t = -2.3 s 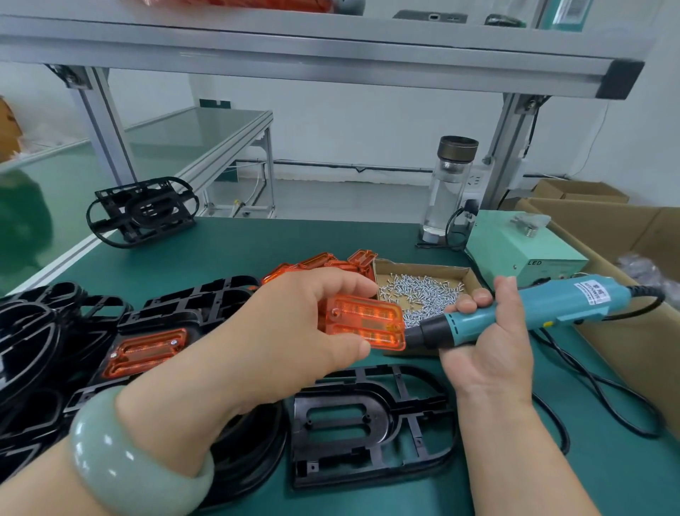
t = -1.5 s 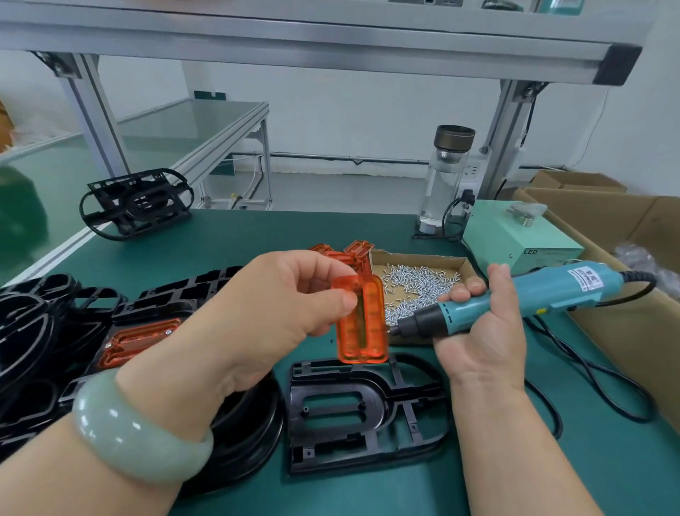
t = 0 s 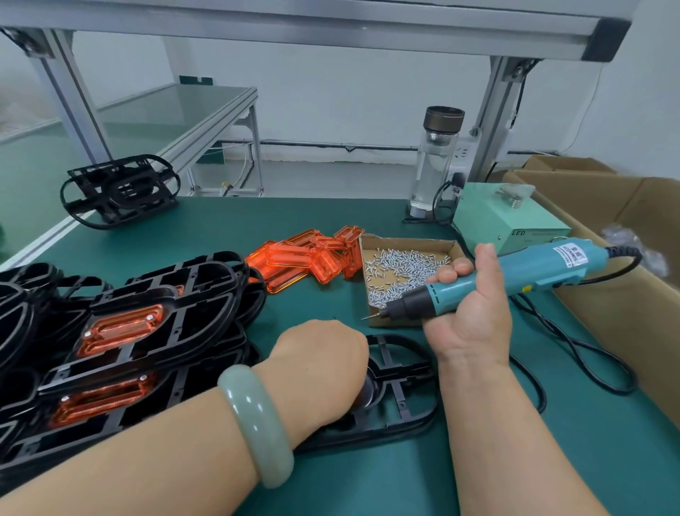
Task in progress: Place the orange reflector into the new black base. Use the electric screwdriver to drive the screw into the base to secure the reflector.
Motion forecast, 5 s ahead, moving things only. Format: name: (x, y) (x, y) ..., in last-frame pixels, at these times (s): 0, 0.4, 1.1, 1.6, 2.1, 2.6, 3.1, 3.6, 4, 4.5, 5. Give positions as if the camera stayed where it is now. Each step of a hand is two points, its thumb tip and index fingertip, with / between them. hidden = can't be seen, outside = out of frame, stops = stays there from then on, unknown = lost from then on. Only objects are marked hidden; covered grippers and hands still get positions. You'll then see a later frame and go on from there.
teal electric screwdriver: (497, 278) (506, 278) (510, 275) (505, 275) (503, 277) (513, 282) (514, 287) (510, 286) (509, 286) (514, 279) (503, 264)
small silver screw: hidden hidden hidden hidden hidden hidden hidden hidden (383, 310) (369, 325) (376, 361)
left hand: (336, 350)/(346, 359) (325, 364)/(342, 370) (388, 292)/(382, 287) (376, 280)/(379, 288) (401, 262)/(402, 265) (354, 251)/(363, 250) (354, 297)/(366, 299) (371, 304)/(382, 310) (372, 305)/(384, 314) (356, 323)/(364, 305) (332, 369)/(333, 378)
right hand: (478, 241)/(476, 258) (482, 240)/(482, 253) (478, 242)/(482, 252) (473, 243)/(477, 252) (473, 243)/(476, 251) (498, 242)/(494, 255) (516, 245)/(507, 253) (513, 244)/(504, 250) (509, 243)/(503, 247) (501, 240)/(498, 249) (466, 237)/(472, 248)

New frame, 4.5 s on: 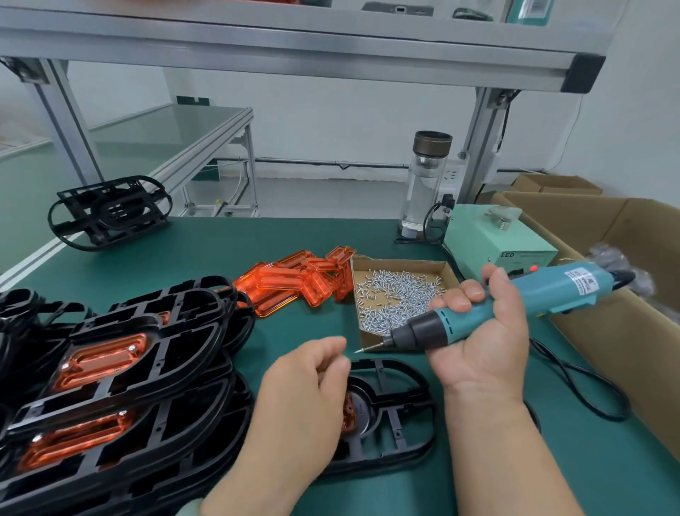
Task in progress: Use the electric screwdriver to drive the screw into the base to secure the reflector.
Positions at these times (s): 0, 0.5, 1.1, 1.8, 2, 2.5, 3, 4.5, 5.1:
teal electric screwdriver: (503, 304) (491, 289) (485, 284) (480, 276) (476, 275) (467, 270) (441, 262) (431, 261) (517, 280)
small silver screw: (359, 351) (367, 388) (367, 402) hidden hidden hidden hidden (364, 408) (364, 408)
left hand: (345, 350)/(353, 332) (322, 397)/(322, 409) (339, 394)/(357, 384) (340, 390)/(355, 385) (342, 389)/(357, 382) (339, 390)/(356, 379) (335, 395)/(349, 387) (332, 394)/(347, 388) (333, 395)/(353, 380)
right hand: (489, 265)/(486, 274) (454, 262)/(461, 273) (434, 265)/(445, 274) (425, 270)/(430, 273) (420, 273)/(423, 273) (408, 278)/(409, 269) (377, 290)/(373, 266) (368, 290)/(379, 286) (464, 265)/(467, 260)

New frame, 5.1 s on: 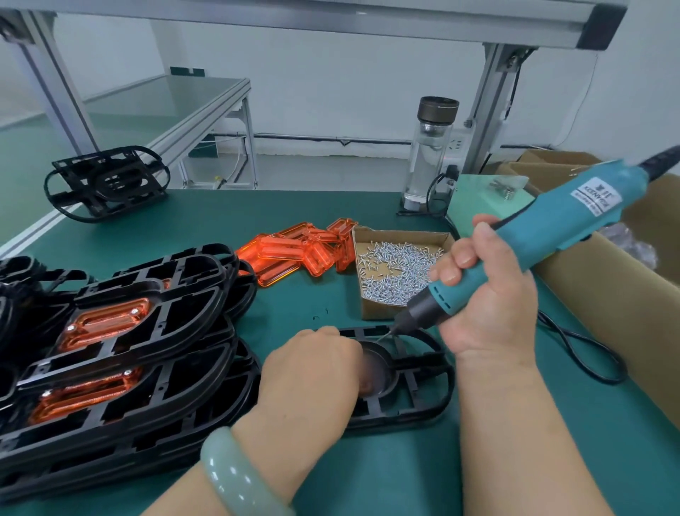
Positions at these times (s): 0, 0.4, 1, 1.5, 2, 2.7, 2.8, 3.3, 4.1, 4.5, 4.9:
teal electric screwdriver: (523, 243) (515, 242) (494, 250) (490, 250) (491, 251) (490, 251) (490, 252) (486, 252) (503, 270) (499, 280) (495, 278)
left hand: (335, 360)/(355, 346) (351, 319)/(366, 309) (372, 272)/(400, 270) (378, 279)/(377, 285) (391, 262)/(396, 264) (397, 248)/(388, 263) (400, 247)/(381, 268) (386, 250)/(391, 248) (339, 296)/(336, 282) (352, 310)/(366, 306) (355, 312)/(371, 308)
right hand: (469, 228)/(472, 224) (461, 230)/(464, 228) (447, 235)/(451, 232) (445, 237)/(447, 234) (445, 234)/(449, 235) (444, 234)/(450, 235) (441, 232)/(450, 236) (440, 233)/(449, 237) (487, 233)/(488, 240) (505, 240)/(499, 243) (499, 239)/(494, 242)

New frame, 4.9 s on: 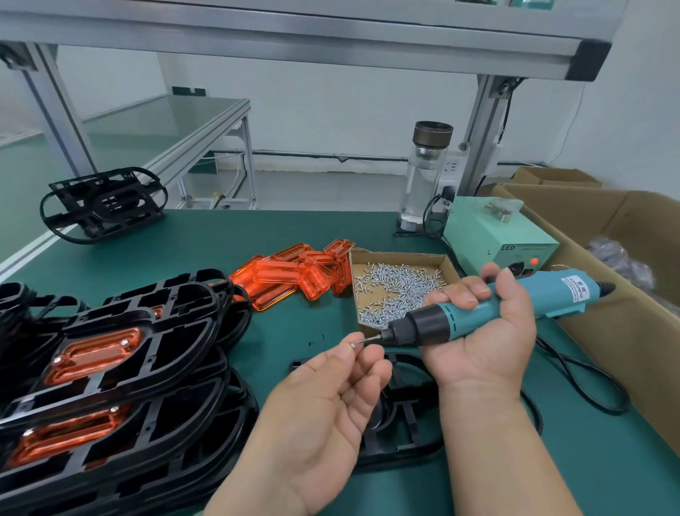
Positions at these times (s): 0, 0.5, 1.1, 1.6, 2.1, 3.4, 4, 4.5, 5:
left hand: (351, 342)/(367, 338) (351, 343)/(368, 339) (352, 341)/(368, 339) (345, 338)/(358, 336) (347, 333)/(360, 338) (348, 344)/(357, 344) (355, 346)/(361, 330) (346, 340)/(356, 328) (350, 340)/(354, 335)

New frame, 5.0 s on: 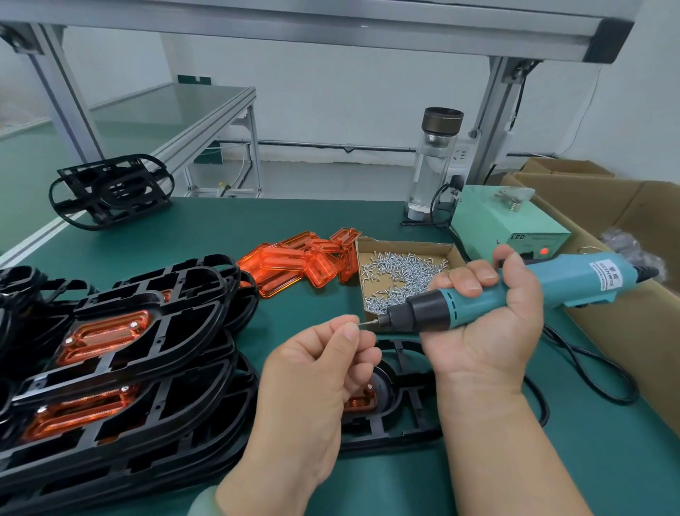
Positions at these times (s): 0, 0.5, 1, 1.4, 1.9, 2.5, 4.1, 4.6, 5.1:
black plastic base: (369, 397) (369, 397) (379, 393) (378, 395) (380, 392) (383, 390) (389, 388) hidden hidden
teal electric screwdriver: (510, 293) (522, 293) (495, 277) (473, 266) (444, 253) (413, 244) (394, 248) hidden hidden
small silver screw: (358, 325) (364, 321) (334, 356) (327, 378) (319, 388) hidden hidden hidden hidden
left hand: (356, 325)/(360, 320) (379, 373)/(384, 365) (395, 514)/(398, 462) (379, 478)/(396, 459) (383, 498)/(393, 460) (377, 504)/(387, 458) (370, 458)/(386, 431) unknown
right hand: (500, 252)/(500, 254) (512, 249)/(516, 255) (454, 248)/(459, 252) (416, 260)/(420, 251) (380, 263)/(380, 252) (339, 265)/(344, 254) (325, 286)/(325, 267) unknown

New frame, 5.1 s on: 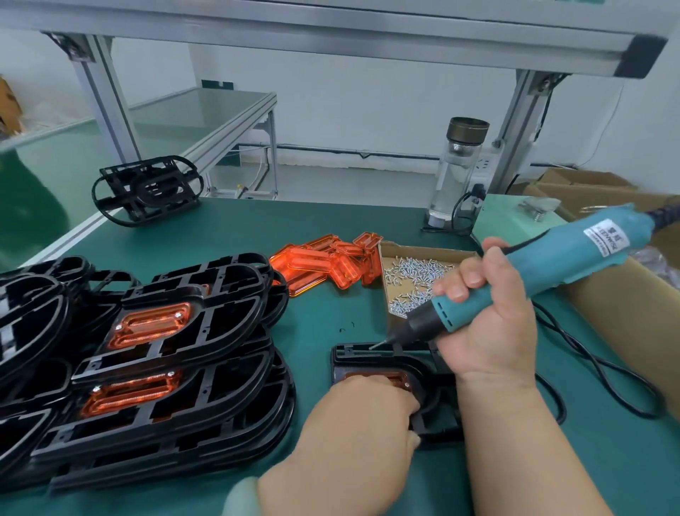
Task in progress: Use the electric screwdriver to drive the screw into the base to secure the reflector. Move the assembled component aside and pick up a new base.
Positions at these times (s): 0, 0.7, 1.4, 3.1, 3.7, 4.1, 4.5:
orange reflector: (378, 380) (361, 376) (343, 371) (191, 375) stops
black plastic base: hidden (421, 397) (373, 351) (207, 365) stops
teal electric screwdriver: hidden (536, 290) (514, 297) hidden hidden hidden hidden

